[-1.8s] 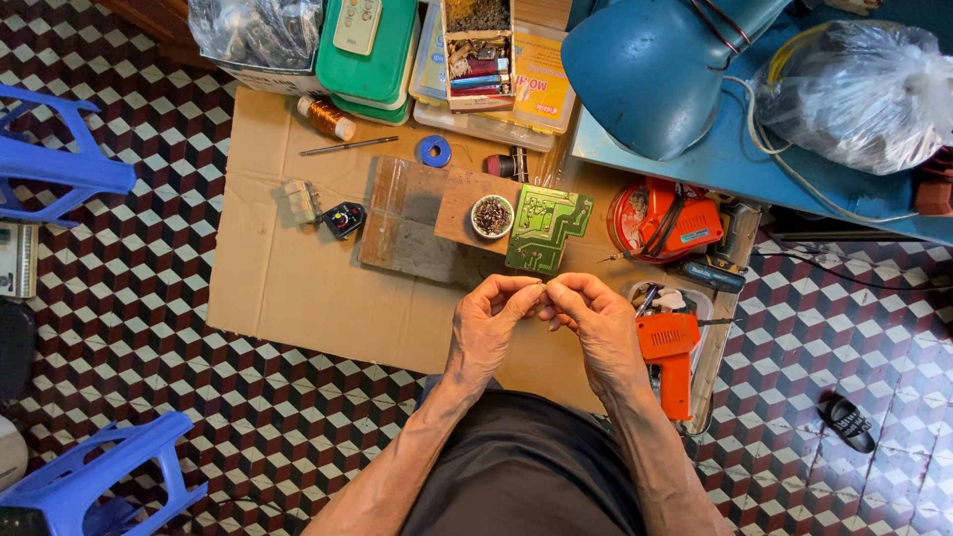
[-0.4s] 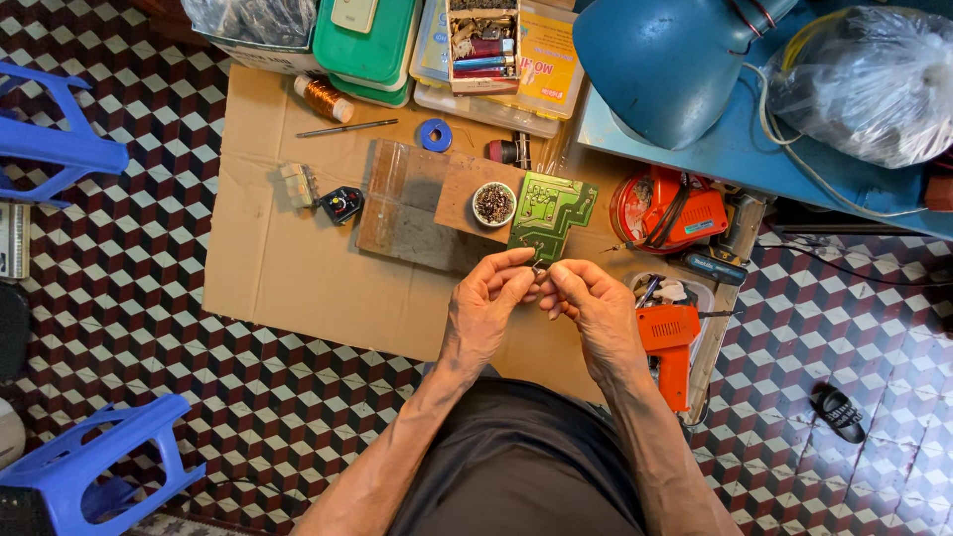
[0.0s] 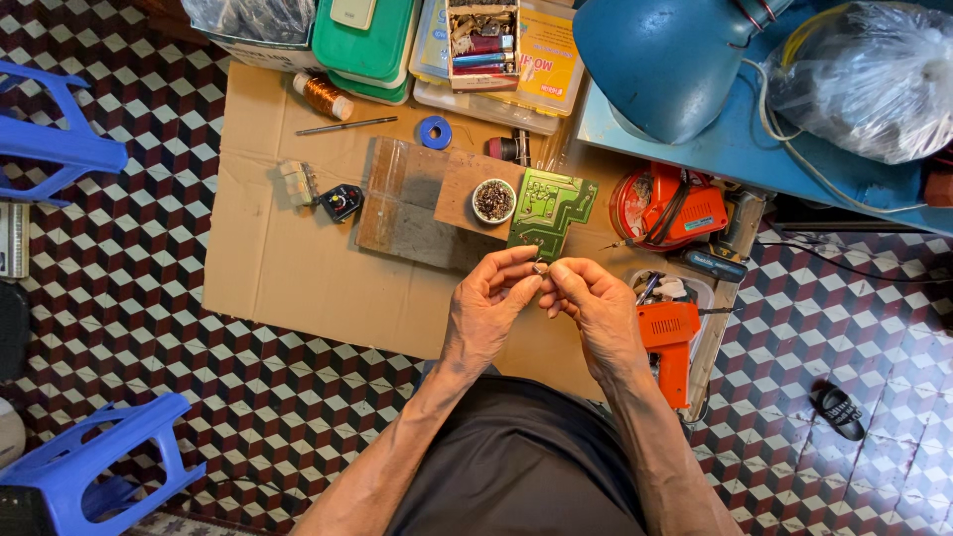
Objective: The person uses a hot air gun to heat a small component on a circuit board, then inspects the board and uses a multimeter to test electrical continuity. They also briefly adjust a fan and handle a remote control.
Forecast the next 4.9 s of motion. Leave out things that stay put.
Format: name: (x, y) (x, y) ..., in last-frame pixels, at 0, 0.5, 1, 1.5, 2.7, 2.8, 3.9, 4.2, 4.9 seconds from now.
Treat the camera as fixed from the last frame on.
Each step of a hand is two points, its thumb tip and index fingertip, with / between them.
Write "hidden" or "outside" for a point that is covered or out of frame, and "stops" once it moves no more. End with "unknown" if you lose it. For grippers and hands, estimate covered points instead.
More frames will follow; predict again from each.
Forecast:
left hand: (535, 282)/(533, 252) (531, 277)/(531, 252) (527, 274)/(531, 253) (527, 272)/(535, 251) (536, 270)/(543, 253) (542, 266)/(549, 252) (530, 231)/(533, 243) (490, 250)/(488, 253) (515, 252)/(539, 260)
right hand: (562, 269)/(548, 270) (563, 270)/(550, 270) (572, 266)/(549, 268) (564, 269)/(549, 267) (569, 263)/(553, 264) (567, 260)/(553, 261) (896, 141)/(883, 142) (939, 110)/outside outside

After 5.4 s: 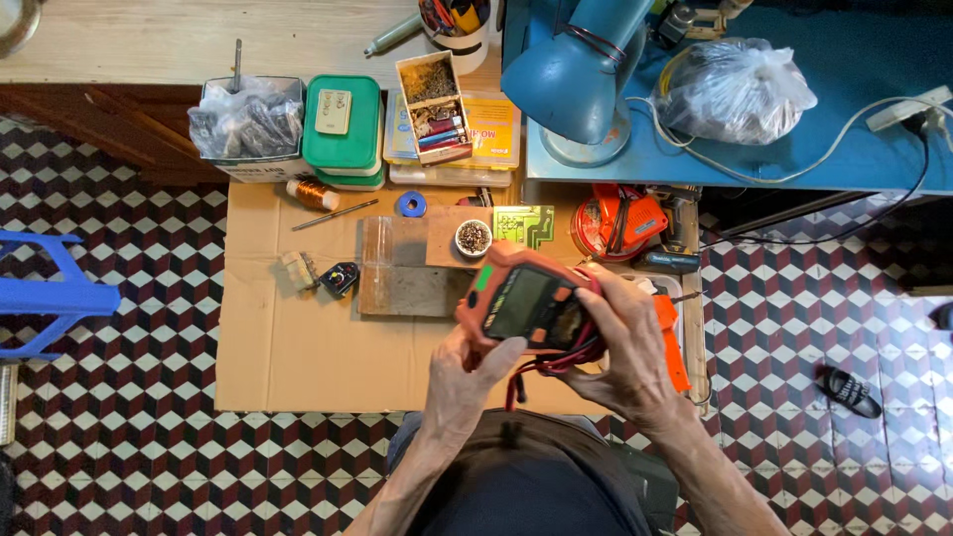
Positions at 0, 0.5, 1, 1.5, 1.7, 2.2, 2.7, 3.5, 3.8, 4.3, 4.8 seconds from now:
orange digital multimeter: (533, 308) (274, 301) (210, 288) (207, 291) (204, 291) (232, 259) (382, 282) (345, 284) stops
red and black test probes with leads: (548, 365) (333, 303) (275, 340) (343, 392) (353, 389) (445, 439) (557, 532) (398, 378) (378, 346) (406, 343) (421, 354)
left hand: (524, 338)/(515, 316) (284, 317)/(278, 297) (241, 301)/(230, 289) (199, 288)/(206, 268) (201, 281)/(218, 260) (224, 248)/(246, 239) (390, 263)/(370, 280) (421, 344)/(430, 395) (429, 340)/(439, 362) (422, 363)/(429, 342) (383, 324)/(402, 311)
right hand: (542, 370)/(582, 287) (350, 345)/(377, 267) (285, 367)/(285, 331) (384, 308)/(363, 309) (370, 380)/(375, 386) (468, 418)/(463, 418) (565, 523)/(568, 528) (311, 467)/(369, 460) (279, 465)/(308, 443) (431, 322)/(423, 317) (431, 338)/(426, 331)

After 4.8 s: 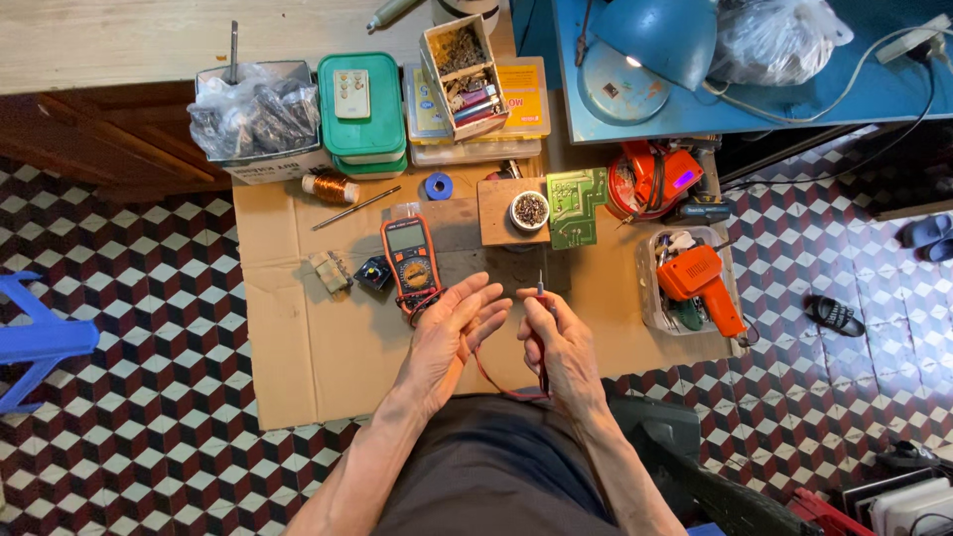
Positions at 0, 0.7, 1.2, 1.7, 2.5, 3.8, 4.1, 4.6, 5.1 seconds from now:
small electronic component with wire legs: hidden hidden (508, 298) (512, 301) (503, 308) (495, 327) (492, 325) (491, 328) (498, 335)
left hand: (474, 295)/(484, 280) (490, 302)/(512, 279) (452, 292)/(460, 291) (426, 257)/(428, 270) (421, 276)/(407, 276) (426, 281)/(436, 282) (450, 318)/(454, 323) (427, 272)/(418, 264) (420, 269)/(419, 263)
right hand: (535, 302)/(520, 296) (510, 312)/(506, 323) (524, 301)/(519, 302) (525, 302)/(521, 307) (518, 306)/(513, 311) (507, 320)/(503, 325) (505, 321)/(504, 328) (502, 322)/(502, 329) (510, 330)/(510, 343)

